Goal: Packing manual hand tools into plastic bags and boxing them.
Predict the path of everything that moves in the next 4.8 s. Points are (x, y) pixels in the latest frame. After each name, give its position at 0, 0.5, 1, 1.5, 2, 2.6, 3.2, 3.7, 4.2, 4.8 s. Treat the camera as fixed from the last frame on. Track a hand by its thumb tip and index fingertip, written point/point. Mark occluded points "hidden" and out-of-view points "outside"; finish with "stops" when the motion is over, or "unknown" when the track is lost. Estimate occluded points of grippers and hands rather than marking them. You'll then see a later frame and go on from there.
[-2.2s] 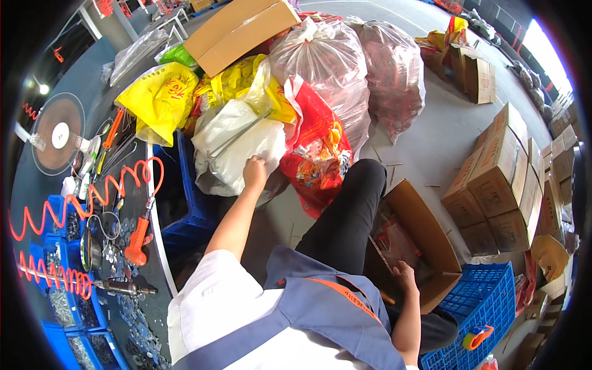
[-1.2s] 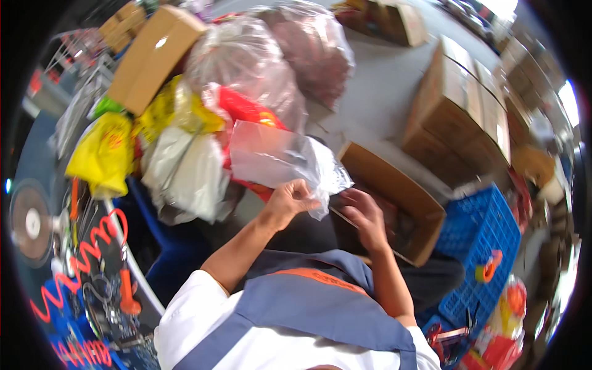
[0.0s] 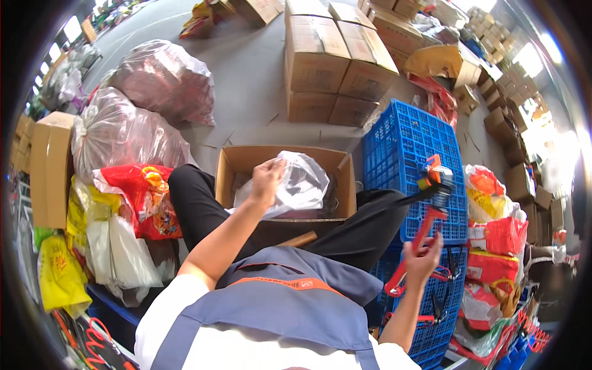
clear plastic bag: (291, 185) (309, 156) (308, 226) (262, 185) (271, 194) hidden hidden hidden hidden hidden
red caulking gun: (427, 227) (336, 197) (310, 234) (269, 187) (277, 197) hidden hidden hidden hidden hidden
clear plastic bag: hidden hidden hidden hidden (129, 253) (201, 195) (279, 188) (277, 195) (299, 177) (311, 195)
red caulking gun: (442, 273) (442, 273) (442, 273) (442, 273) (442, 273) (442, 273) (438, 268) (439, 253) (314, 219) (319, 206)
left hand: (282, 159)/(287, 165) (282, 203)/(289, 195) (314, 241)/(315, 224) (225, 235)/(223, 226) (155, 269)/(150, 269) (238, 229)/(229, 233) (235, 181)/(243, 181) (253, 176)/(259, 183) (318, 198)/(318, 196) (285, 244)/(293, 230)
right hand: (411, 243)/(437, 231) (331, 222)/(351, 191) (307, 277)/(308, 269) (281, 208)/(271, 189) (275, 212)/(274, 205) (237, 230)/(235, 224) (430, 242)/(429, 249) (435, 257)/(431, 256) (333, 238)/(359, 205) (330, 231)/(330, 218)

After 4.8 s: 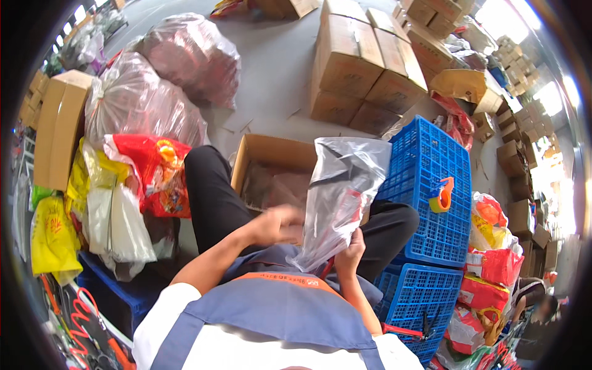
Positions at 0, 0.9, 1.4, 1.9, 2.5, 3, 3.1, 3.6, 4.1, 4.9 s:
clear plastic bag: (340, 199) (278, 187) (271, 194) (271, 194) hidden hidden hidden hidden hidden hidden
red caulking gun: (346, 211) (284, 192) (277, 201) (277, 201) hidden hidden hidden hidden hidden hidden
clear plastic bag: hidden (128, 218) (129, 219) (129, 223) (268, 189) (293, 150) (319, 177) (322, 163) (292, 151) (325, 173)
red caulking gun: (408, 331) (408, 331) (408, 331) (408, 331) (408, 331) (402, 331) (402, 327) (404, 226) (342, 220) (337, 205)
left hand: (300, 242)/(309, 229) (168, 230)/(148, 229) (137, 222)/(136, 231) (125, 219)/(126, 225) (229, 184)/(229, 184) (275, 165)/(281, 169) (304, 194)/(305, 199) (311, 146)/(318, 151) (325, 159)/(321, 168) (316, 225)/(328, 221)
right hand: (344, 236)/(347, 223) (281, 202)/(277, 191) (301, 205)/(302, 194) (296, 197)/(294, 187) (328, 213)/(334, 214) (404, 322)/(405, 334) (403, 320)/(408, 333) (386, 259)/(420, 235) (343, 263)/(364, 234) (337, 244)/(355, 218)

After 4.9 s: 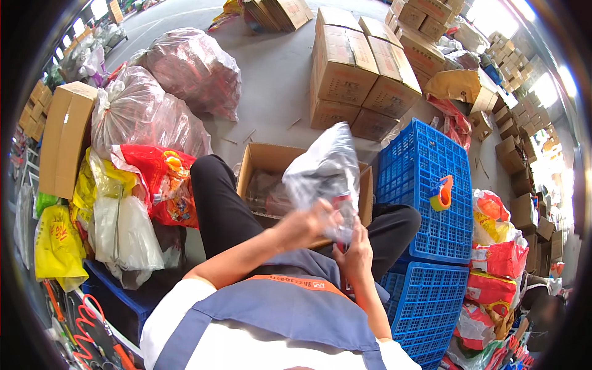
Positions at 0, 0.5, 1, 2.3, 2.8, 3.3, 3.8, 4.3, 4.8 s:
clear plastic bag: (326, 176) (323, 237) (304, 217) (296, 194) (296, 194) (296, 194) (296, 194) hidden hidden
red caulking gun: (339, 205) (319, 246) (301, 212) (297, 199) (297, 199) (297, 199) (297, 199) hidden hidden
clear plastic bag: hidden hidden hidden (134, 233) (142, 222) (152, 209) (163, 195) (317, 193) (344, 203)
left hand: (321, 226)/(331, 222) (320, 230)/(314, 220) (291, 214)/(297, 194) (164, 238)/(144, 237) (148, 208)/(147, 205) (182, 162)/(181, 154) (168, 198)/(167, 186) (288, 204)/(287, 193) (287, 201)/(292, 200)
right hand: (341, 244)/(357, 217) (313, 270)/(312, 257) (315, 199)/(313, 192) (311, 206)/(313, 194) (299, 218)/(300, 215) (298, 221)/(297, 218) (297, 209)/(297, 202) (334, 204)/(336, 205) (303, 216)/(302, 213)

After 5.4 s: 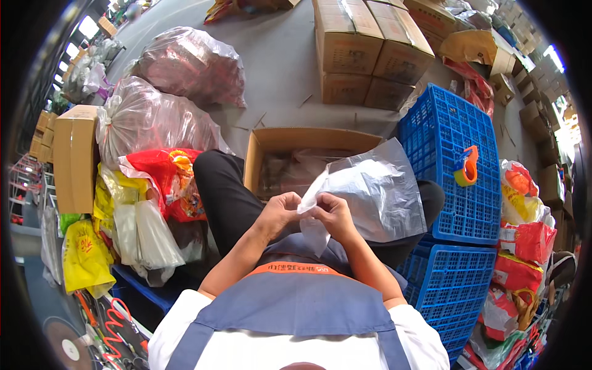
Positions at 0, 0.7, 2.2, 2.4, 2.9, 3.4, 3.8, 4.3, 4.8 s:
clear plastic bag: (365, 196) (363, 200) (336, 194) (334, 196) (333, 192) (333, 191) (333, 187) (303, 160) (280, 156)
left hand: (307, 208)/(302, 205) (308, 209)/(309, 210) (287, 188)/(303, 193) (281, 186)/(299, 189) (276, 188)/(293, 192) (272, 185)/(293, 190) (277, 186)/(297, 190) (249, 164)/(262, 157) (236, 149)/(230, 146)
right hand: (310, 208)/(308, 205) (323, 194)/(326, 194) (352, 185)/(354, 179) (343, 189)/(342, 183) (341, 189)/(339, 185) (341, 188)/(341, 186) (342, 188)/(342, 185) (399, 196)/(400, 193) (375, 177)/(387, 175)

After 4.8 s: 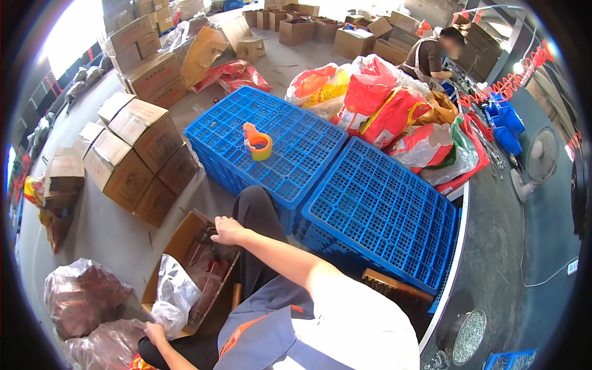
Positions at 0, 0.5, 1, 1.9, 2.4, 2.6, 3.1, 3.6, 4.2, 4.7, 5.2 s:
clear plastic bag: (176, 294) (176, 305) (190, 299) (186, 298) (184, 296) (184, 297) (196, 285) (186, 275) (189, 283) (194, 290) (192, 290)
left hand: (153, 322)/(149, 325) (164, 322)/(162, 324) (166, 319)/(166, 321) (164, 312)/(163, 315) (162, 310)/(160, 313) (167, 302)/(160, 306) (186, 285)/(185, 283) (182, 294)/(171, 284) (177, 299)/(169, 296) (176, 297)/(177, 297) (174, 293)/(173, 295)
right hand: (216, 238)/(222, 225) (222, 229)/(222, 227) (226, 231)/(228, 228) (222, 228)/(223, 227) (221, 232)/(222, 230) (225, 230)/(225, 226) (198, 281)/(184, 253) (195, 266)/(202, 267) (207, 264)/(206, 263) (211, 275)/(210, 274) (212, 276)/(210, 275)

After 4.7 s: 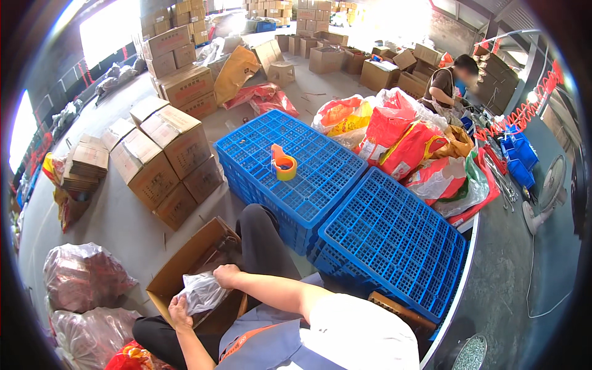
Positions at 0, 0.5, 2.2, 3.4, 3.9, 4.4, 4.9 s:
left hand: (185, 294)/(185, 295) (183, 290)/(182, 292) (173, 303)/(177, 297) (184, 299)/(186, 293) stops
right hand: (223, 280)/(222, 280) (224, 281)/(222, 281) (425, 148)/(422, 149) (429, 153)/(430, 148) (420, 165)/(419, 162) (407, 187)/(406, 186) (388, 202)/(388, 202)

